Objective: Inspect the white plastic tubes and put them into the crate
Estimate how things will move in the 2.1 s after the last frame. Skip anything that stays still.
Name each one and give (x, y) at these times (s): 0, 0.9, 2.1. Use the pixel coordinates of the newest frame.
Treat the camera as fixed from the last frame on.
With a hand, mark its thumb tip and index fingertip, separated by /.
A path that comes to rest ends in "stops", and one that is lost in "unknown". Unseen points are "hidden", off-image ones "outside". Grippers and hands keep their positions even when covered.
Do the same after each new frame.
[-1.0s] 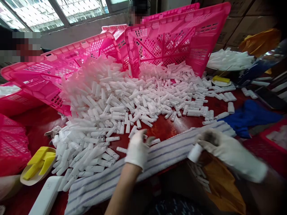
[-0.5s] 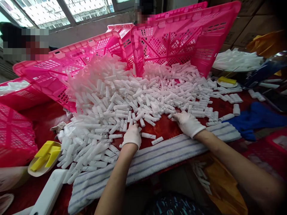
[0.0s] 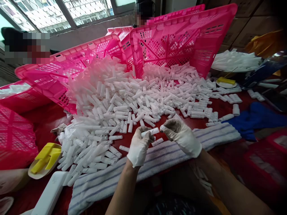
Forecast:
white plastic tube: (150, 132) (161, 136) hidden
right hand: (163, 128)/(166, 125) (165, 129)/(167, 129) (190, 117)/(187, 114)

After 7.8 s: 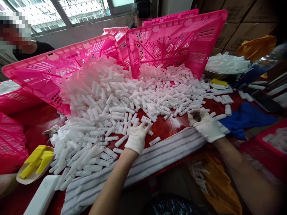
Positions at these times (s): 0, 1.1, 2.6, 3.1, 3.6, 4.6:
white plastic tube: hidden (158, 135) (165, 140) (170, 143) hidden hidden
white plastic tube: hidden (129, 147) (129, 147) (129, 147) (131, 145) (154, 141)
left hand: (145, 131)/(151, 127) (156, 141)/(154, 137) unknown
right hand: (187, 118)/(191, 114) (162, 125)/(165, 127) (171, 134)/(171, 133) (173, 137)/(171, 139) unknown

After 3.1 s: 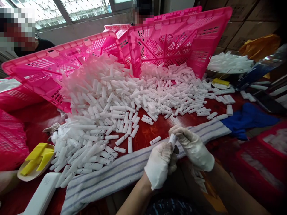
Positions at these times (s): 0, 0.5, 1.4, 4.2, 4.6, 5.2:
white plastic tube: (130, 145) (132, 144) (156, 139) hidden hidden hidden
white plastic tube: hidden hidden hidden (148, 133) (150, 139) (153, 141)
left hand: (171, 142)/(176, 154) (134, 145)/(131, 142) (158, 142)/(156, 137) (147, 137)/(145, 129) (151, 139)/(148, 136) (153, 142)/(152, 141)

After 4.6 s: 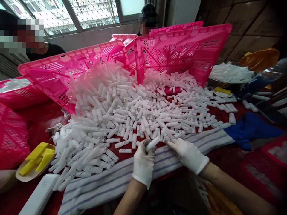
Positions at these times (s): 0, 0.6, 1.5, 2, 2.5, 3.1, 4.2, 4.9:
white plastic tube: (152, 144) (156, 146) (161, 147) (180, 158) hidden hidden hidden hidden
white plastic tube: hidden hidden (142, 145) (142, 145) (144, 147) (153, 143) (164, 152) (167, 154)
left hand: (153, 145)/(150, 141) (155, 148)/(154, 146) (164, 148)/(159, 147) (186, 162)/(181, 155) (142, 147)/(147, 143) (157, 147)/(155, 142) (162, 154)/(164, 159) (162, 152)/(170, 162)
right hand: (174, 147)/(165, 144) (166, 138)/(167, 136) (168, 140)/(170, 140) (187, 154)/(183, 152) (182, 141)/(180, 137) unknown

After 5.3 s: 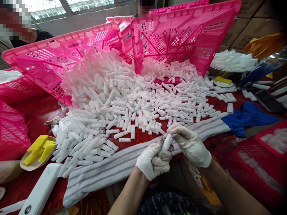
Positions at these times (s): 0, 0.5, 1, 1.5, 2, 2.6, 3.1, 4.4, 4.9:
white plastic tube: (133, 131) (132, 129) (143, 132) (150, 135) (155, 133) (160, 142) hidden hidden hidden
white plastic tube: hidden hidden hidden (129, 128) (129, 128) (129, 128) (128, 125) (152, 132) (161, 139)
left hand: (162, 138)/(171, 148) (138, 131)/(132, 126) (143, 130)/(138, 128) (152, 135)/(145, 135) unknown

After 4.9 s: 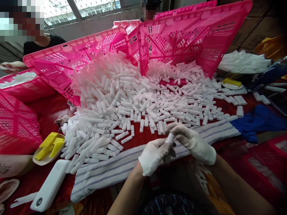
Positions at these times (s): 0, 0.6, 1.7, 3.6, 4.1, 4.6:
white plastic tube: hidden hidden (136, 145) (164, 143) (166, 141) hidden
left hand: (172, 143)/(175, 149) (83, 149)/(69, 145) (128, 143)/(132, 135) (161, 141)/(170, 151) (167, 144)/(169, 146) (139, 146)/(141, 141)
right hand: (176, 136)/(173, 137) (135, 146)/(132, 146) (154, 128)/(149, 123) (168, 132)/(170, 133) (169, 131)/(170, 135) unknown

